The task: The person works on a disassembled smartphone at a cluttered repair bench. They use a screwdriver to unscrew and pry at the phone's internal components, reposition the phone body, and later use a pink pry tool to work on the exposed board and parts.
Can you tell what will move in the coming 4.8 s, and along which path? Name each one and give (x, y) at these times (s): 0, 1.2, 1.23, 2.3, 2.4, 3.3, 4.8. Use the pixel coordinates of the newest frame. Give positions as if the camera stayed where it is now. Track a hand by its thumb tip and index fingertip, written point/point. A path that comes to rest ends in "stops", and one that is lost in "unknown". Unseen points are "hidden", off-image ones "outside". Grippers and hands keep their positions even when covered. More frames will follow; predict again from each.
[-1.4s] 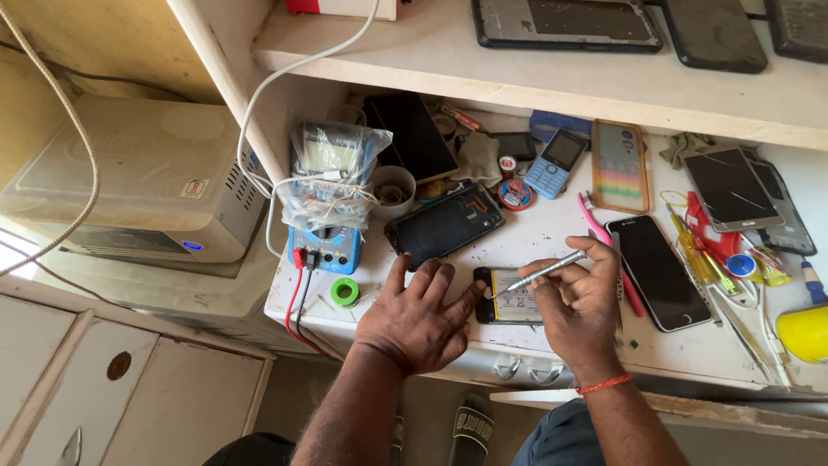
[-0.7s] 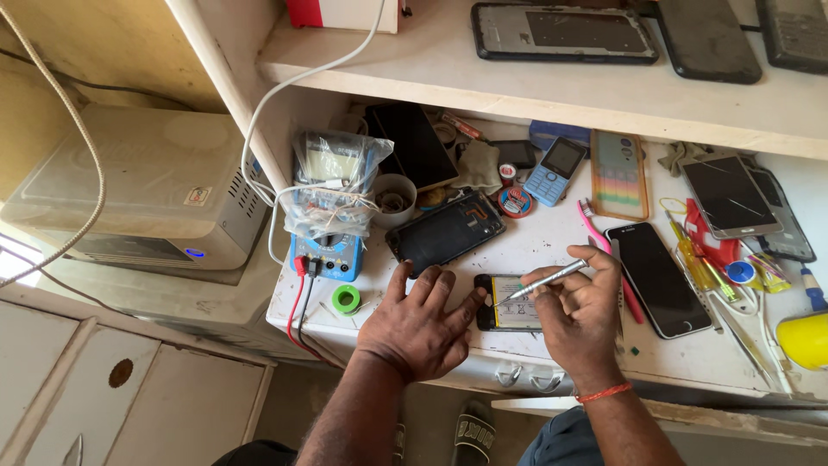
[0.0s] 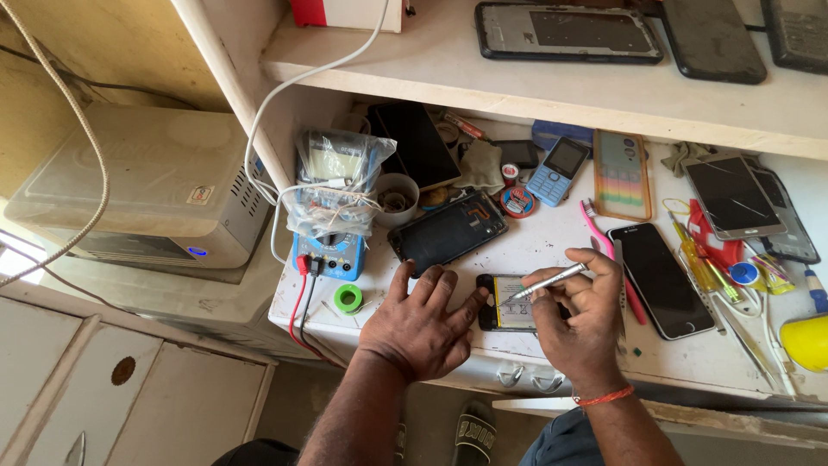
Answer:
silver precision screwdriver: (546, 282) (518, 304) (518, 304) (534, 327) (535, 322) (574, 280) (589, 256)
left hand: (467, 332)/(483, 290) (469, 352)/(481, 308) (471, 352)/(483, 309) (479, 370)/(496, 325) (481, 369)/(498, 326) (511, 333)/(530, 286) (539, 409)/(533, 404)
right hand: (538, 293)/(571, 255) (502, 313)/(520, 273) (504, 314)/(519, 276) (520, 335)/(521, 301) (536, 326)/(544, 294) (548, 287)/(573, 246) (562, 260)/(604, 243)

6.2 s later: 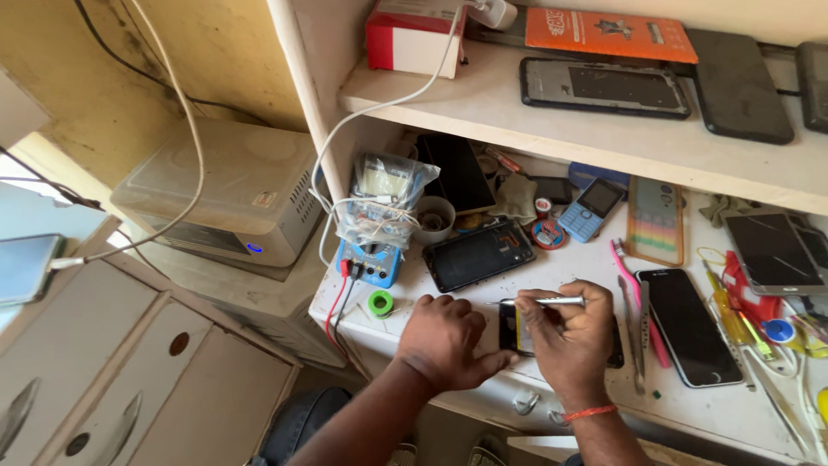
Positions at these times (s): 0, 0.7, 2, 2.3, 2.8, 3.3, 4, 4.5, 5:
silver precision screwdriver: (550, 302) (564, 300) (556, 296) (550, 293) (549, 290) (547, 291) (547, 289) (539, 289) (538, 289)
left hand: (512, 364)/(471, 344) (488, 352)/(469, 336) (491, 355)/(469, 337) (490, 353)/(469, 334) (489, 350)/(468, 332) (485, 353)/(490, 304) (485, 349)/(468, 322) stops
right hand: (524, 306)/(562, 288) (541, 303)/(584, 268) (534, 291)/(576, 266) (531, 288)/(572, 263) (529, 286)/(569, 262) (526, 287)/(568, 260) (528, 287)/(570, 256) (518, 291)/(558, 255) (517, 291)/(557, 255)

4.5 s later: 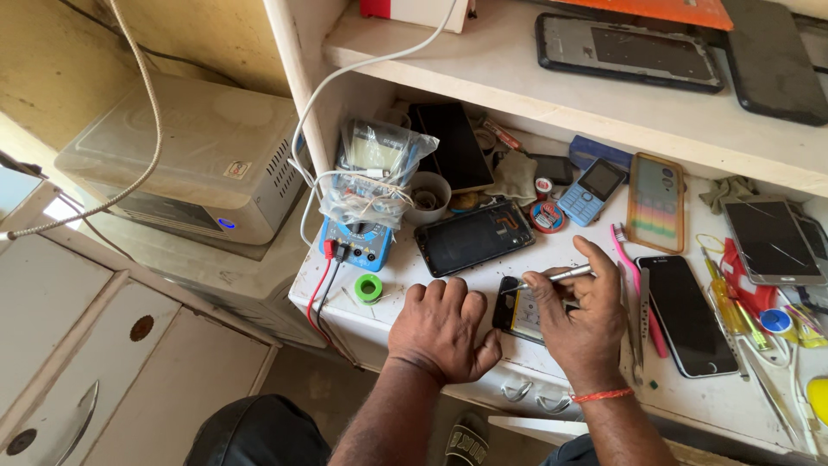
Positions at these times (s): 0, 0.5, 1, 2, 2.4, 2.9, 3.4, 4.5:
silver precision screwdriver: (554, 278) (552, 278) (536, 276) (542, 272) (545, 277) hidden hidden (534, 258)
left hand: (491, 339)/(469, 309) (492, 338)/(469, 310) (495, 338)/(480, 311) (506, 337)/(498, 296) (500, 341)/(496, 291) (499, 338)/(502, 285) (501, 336)/(497, 289) (503, 337)/(495, 288)
right hand: (531, 279)/(577, 241) (529, 279)/(575, 242) (529, 282)/(534, 244) (519, 272)/(536, 227) (527, 280)/(545, 231) (535, 285)/(545, 240) (529, 273)/(546, 233) (524, 261)/(530, 267)

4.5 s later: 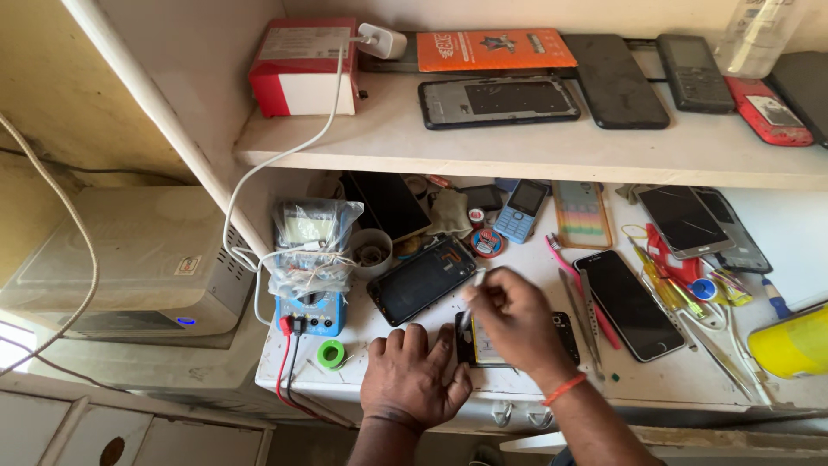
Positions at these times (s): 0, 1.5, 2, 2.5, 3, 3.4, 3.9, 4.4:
silver precision screwdriver: (475, 287) (485, 296) (477, 303) (471, 307) (471, 305) (479, 305) (586, 261) (585, 258)
left hand: (464, 369)/(448, 324) (463, 370)/(432, 350) (463, 368)/(446, 328) stops
right hand: (466, 292)/(475, 295) (472, 308)/(483, 266) (462, 315)/(470, 267) (462, 321)/(463, 275) (461, 316)/(461, 280) (467, 315)/(477, 282) (590, 266)/(610, 250) (585, 262)/(606, 247)

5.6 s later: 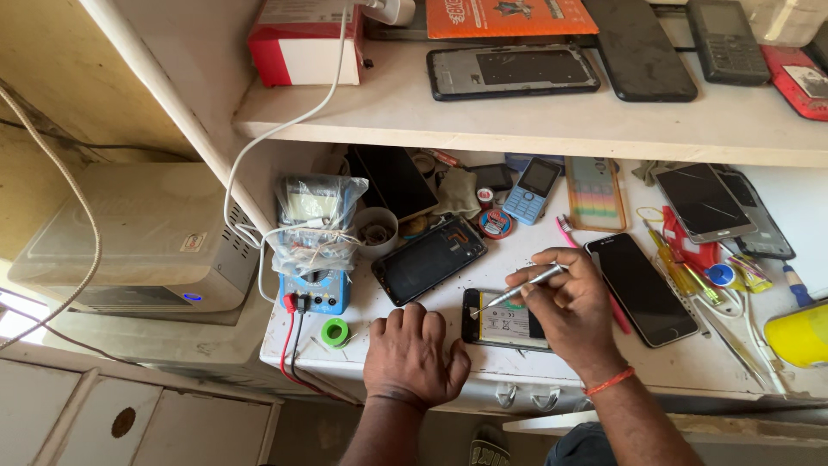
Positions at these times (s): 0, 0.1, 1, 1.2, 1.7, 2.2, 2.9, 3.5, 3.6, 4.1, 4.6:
silver precision screwdriver: (521, 287) (518, 288) (509, 290) (510, 290) (511, 290) (511, 290) (512, 291) (493, 293) (483, 297) (483, 299) (502, 291)
left hand: (458, 346)/(432, 335) (458, 350)/(434, 341) (461, 349)/(436, 338) (462, 350)/(435, 337) (462, 351)/(441, 321) (463, 354)/(456, 315) (463, 354)/(456, 317) (457, 354)/(437, 327) (458, 353)/(432, 335) stops
right hand: (528, 287)/(536, 260) (524, 291)/(531, 263) (516, 292)/(521, 265) (517, 291)/(522, 264) (518, 291)/(524, 264) (520, 291)/(522, 265) (519, 294)/(525, 264) (494, 298)/(501, 270) (487, 299)/(493, 272) (489, 302)/(490, 272) (511, 292)/(516, 264)

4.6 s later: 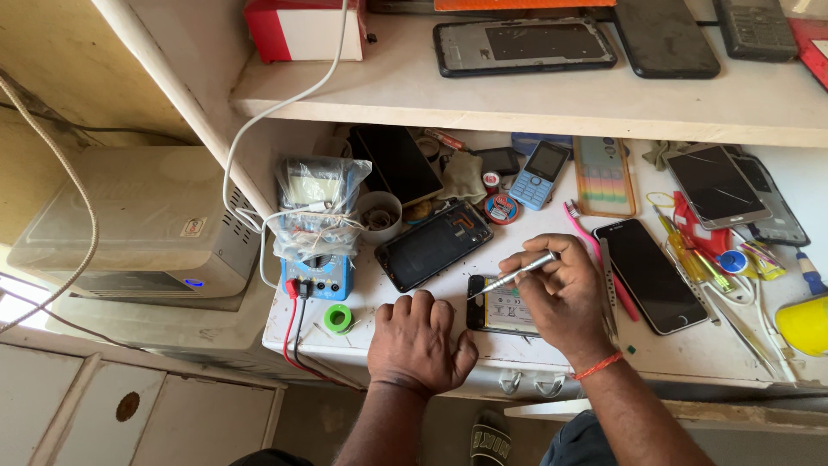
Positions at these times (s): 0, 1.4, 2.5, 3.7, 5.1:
left hand: (466, 337)/(437, 324) (467, 338)/(441, 322) (467, 349)/(469, 312) (468, 340)/(452, 310) (469, 338)/(454, 305)

